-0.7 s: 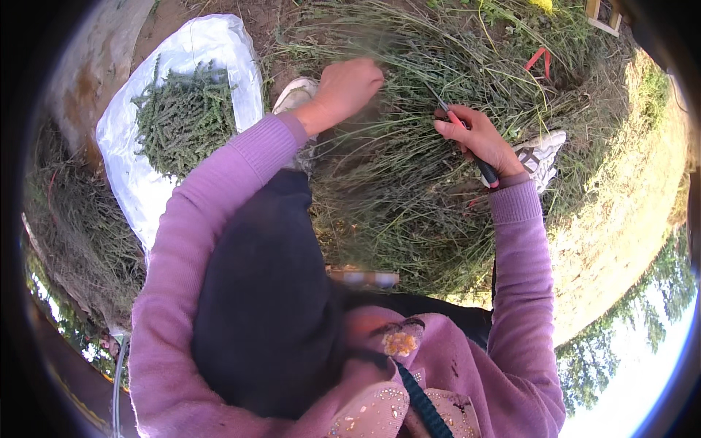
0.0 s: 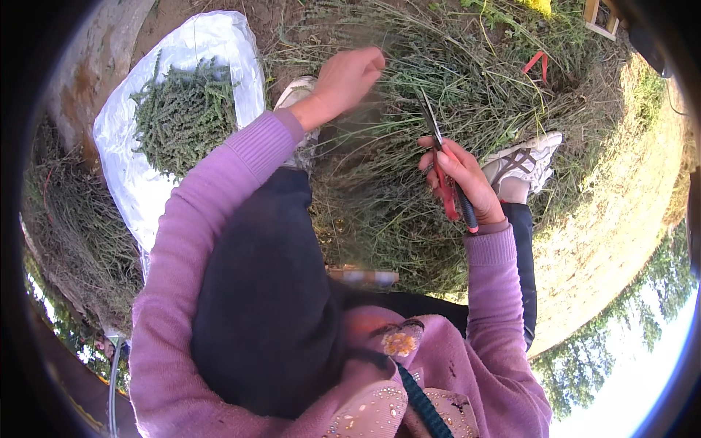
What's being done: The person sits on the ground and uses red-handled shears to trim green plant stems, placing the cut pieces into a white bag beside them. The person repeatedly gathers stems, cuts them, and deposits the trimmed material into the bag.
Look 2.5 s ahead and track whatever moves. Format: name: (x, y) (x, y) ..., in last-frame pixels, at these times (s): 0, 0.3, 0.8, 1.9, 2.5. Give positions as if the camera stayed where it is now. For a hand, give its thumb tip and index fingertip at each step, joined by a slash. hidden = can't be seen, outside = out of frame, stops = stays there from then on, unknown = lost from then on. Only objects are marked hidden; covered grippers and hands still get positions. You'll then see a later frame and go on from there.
red-handled shears: (440, 149) (411, 146) (409, 145) (437, 181) (437, 183)
small bunch of green stems: (386, 66) (364, 61) (364, 61) (366, 73) hidden
left hand: (374, 76)/(376, 68) (347, 68)/(347, 67) (352, 69)/(350, 62) (366, 108)/(371, 93) (349, 144)/(342, 137)
right hand: (437, 152)/(420, 143) (402, 154)/(390, 144) (410, 148)/(386, 140) (431, 206)/(439, 175) (428, 208)/(437, 170)

